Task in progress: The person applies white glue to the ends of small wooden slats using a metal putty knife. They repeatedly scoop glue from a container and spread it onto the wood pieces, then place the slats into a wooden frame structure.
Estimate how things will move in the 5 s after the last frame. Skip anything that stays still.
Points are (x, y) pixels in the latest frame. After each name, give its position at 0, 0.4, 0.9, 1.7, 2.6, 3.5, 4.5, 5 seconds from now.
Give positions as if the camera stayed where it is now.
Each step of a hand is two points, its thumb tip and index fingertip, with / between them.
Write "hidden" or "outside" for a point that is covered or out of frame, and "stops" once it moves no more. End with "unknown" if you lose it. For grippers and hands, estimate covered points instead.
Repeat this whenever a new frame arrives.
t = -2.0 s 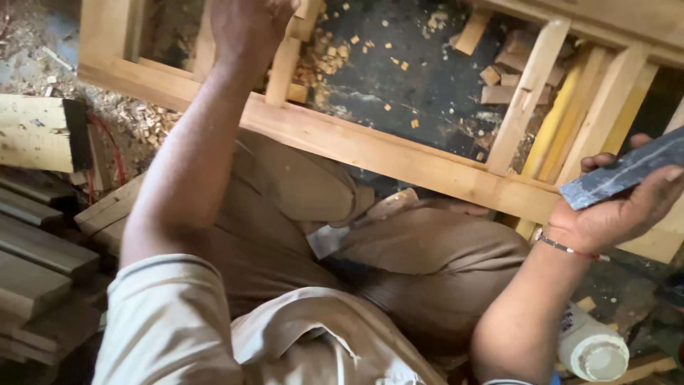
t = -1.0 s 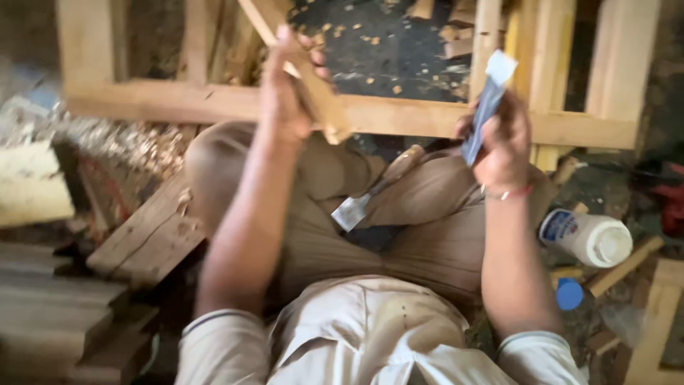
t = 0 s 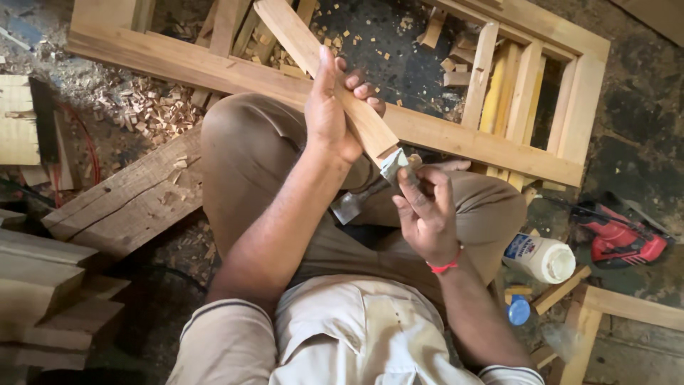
metal putty knife: (400, 173) (441, 179) (443, 173) (472, 149) (488, 160) (477, 161) (402, 199) (424, 189)
short wooden slat: (326, 77) (339, 83) (348, 86) (381, 107) (377, 110) (369, 106) (338, 90) (339, 90)
left hand: (318, 50)/(342, 66) (326, 55)/(350, 62) (337, 57)/(360, 65) (382, 79)/(393, 106) (376, 80)/(387, 105) (363, 74)/(379, 89) (317, 63)/(335, 29) (323, 64)/(341, 33)
right hand: (396, 195)/(399, 173) (448, 192)/(421, 180) (475, 191)/(426, 176) (463, 168)/(421, 175) (445, 181)/(413, 166) (451, 182)/(422, 175) (397, 228)/(404, 197) (413, 215)/(421, 188)

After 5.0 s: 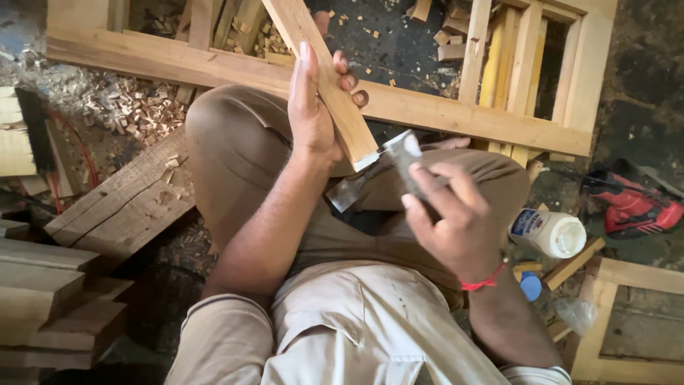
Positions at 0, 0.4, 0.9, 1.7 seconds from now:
metal putty knife: (415, 173) (445, 148) (445, 136) (627, 209)
short wooden slat: (321, 77) (349, 93) (358, 97) (358, 88)
left hand: (300, 50)/(318, 17) (349, 70)/(362, 86) (359, 73)/(370, 89) (337, 46)/(371, 61)
right hand: (406, 201)/(411, 172) (442, 156)/(412, 152) (412, 161)/(387, 150) (650, 208)/(635, 193)

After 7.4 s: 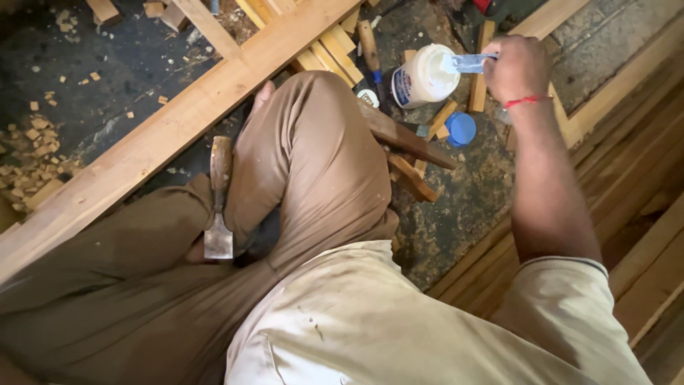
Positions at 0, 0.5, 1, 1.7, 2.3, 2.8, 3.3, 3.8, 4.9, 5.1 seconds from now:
metal putty knife: (472, 63) (481, 63) (533, 67) (332, 137) (197, 265) (181, 257) (139, 257) (149, 246) (49, 8) outside
short wooden slat: hidden hidden outside (11, 351) outside outside outside (10, 337) (67, 179) (83, 165)
right hand: (486, 59)/(483, 53) (503, 62)/(500, 57) (538, 87)/(532, 88) (355, 168)/(342, 153) (233, 255)/(185, 264) (227, 236)/(163, 272) (215, 276)/(149, 255) (216, 280)/(168, 235) (53, 115)/(53, 12) (38, 84)/outside

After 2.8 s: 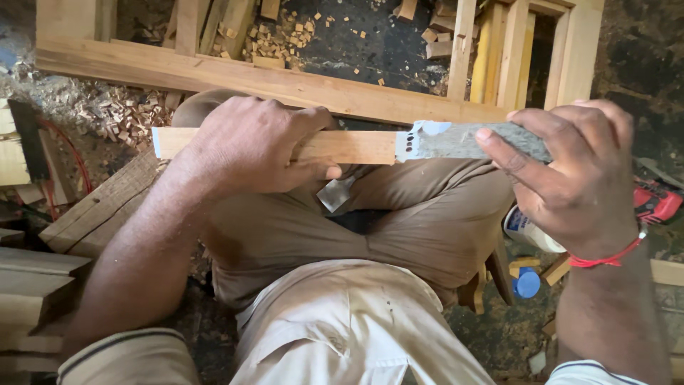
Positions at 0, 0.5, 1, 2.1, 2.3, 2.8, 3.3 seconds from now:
metal putty knife: (472, 141) (496, 116) (483, 119) outside outside outside (465, 4)
short wooden slat: (283, 145) (323, 99) (357, 96) (384, 58) (379, 60) (361, 21) (252, 12)
left hand: (333, 175)/(318, 130) (362, 122)/(357, 62) (384, 110)/(395, 58) (398, 54)/(398, 51) (390, 58)/(382, 53) (361, 21)/(359, 4) (254, 10)/outside
right hand: (503, 155)/(472, 137) (496, 165)/(525, 117) (486, 169)/(496, 122) (451, 26)/outside (444, 8)/outside (468, 18)/outside (449, 27)/(460, 5)

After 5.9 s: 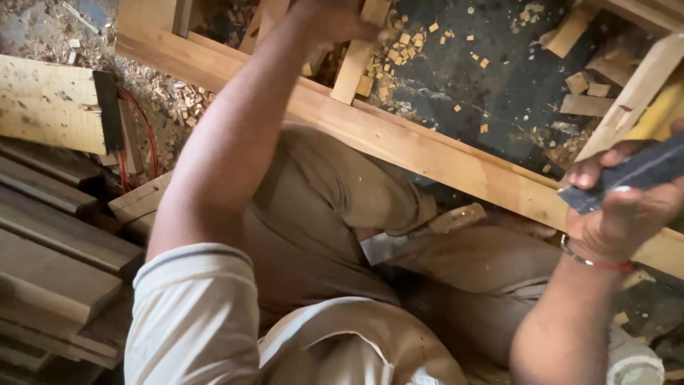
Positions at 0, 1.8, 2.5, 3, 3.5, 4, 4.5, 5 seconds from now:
metal putty knife: (631, 174) (592, 201) outside outside outside outside outside outside
short wooden slat: (360, 45) (400, 74) stops
short wooden slat: (271, 17) (269, 44) outside outside outside outside outside outside
left hand: (384, 35)/(366, 8) outside outside/(396, 374) outside/(397, 364) outside/(396, 354) outside outside outside
right hand: (614, 198)/(657, 145) (610, 237)/(596, 171) outside outside outside outside outside outside

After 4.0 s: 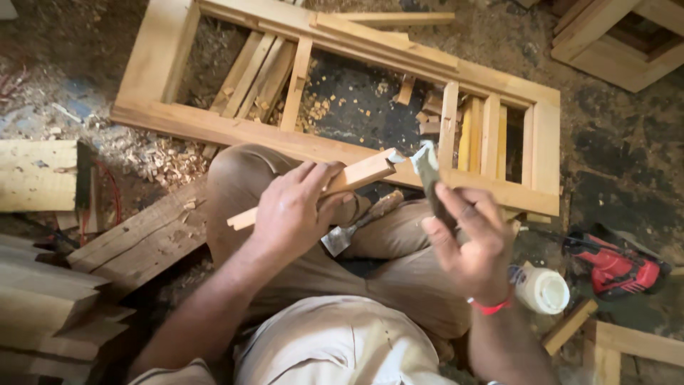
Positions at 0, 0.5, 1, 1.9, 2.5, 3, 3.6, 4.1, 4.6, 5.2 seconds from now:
metal putty knife: (433, 187) (415, 200) (423, 207) (466, 209) (444, 188) (449, 193) (452, 203) (393, 243) (362, 213) (385, 208)
short wooden slat: (315, 189) (320, 184) (325, 179) (346, 176) (353, 186) (352, 187) (311, 132) (345, 149) (357, 161) (347, 146)
left hand: (346, 197)/(338, 167) (342, 194)/(345, 159) (346, 191)/(353, 157) (354, 189)/(350, 158) (370, 188)/(367, 169) (369, 196)/(361, 170) (312, 112)/(329, 87) (352, 131)/(352, 104) (369, 144)/(379, 120) (353, 131)/(351, 100)
right hand: (429, 215)/(443, 185) (409, 231)/(419, 195) (433, 238)/(435, 201) (492, 215)/(463, 187) (479, 186)/(438, 172) (476, 195)/(445, 177) (471, 225)/(436, 194) (403, 246)/(390, 232) (384, 212)/(348, 229) (403, 211)/(383, 208)

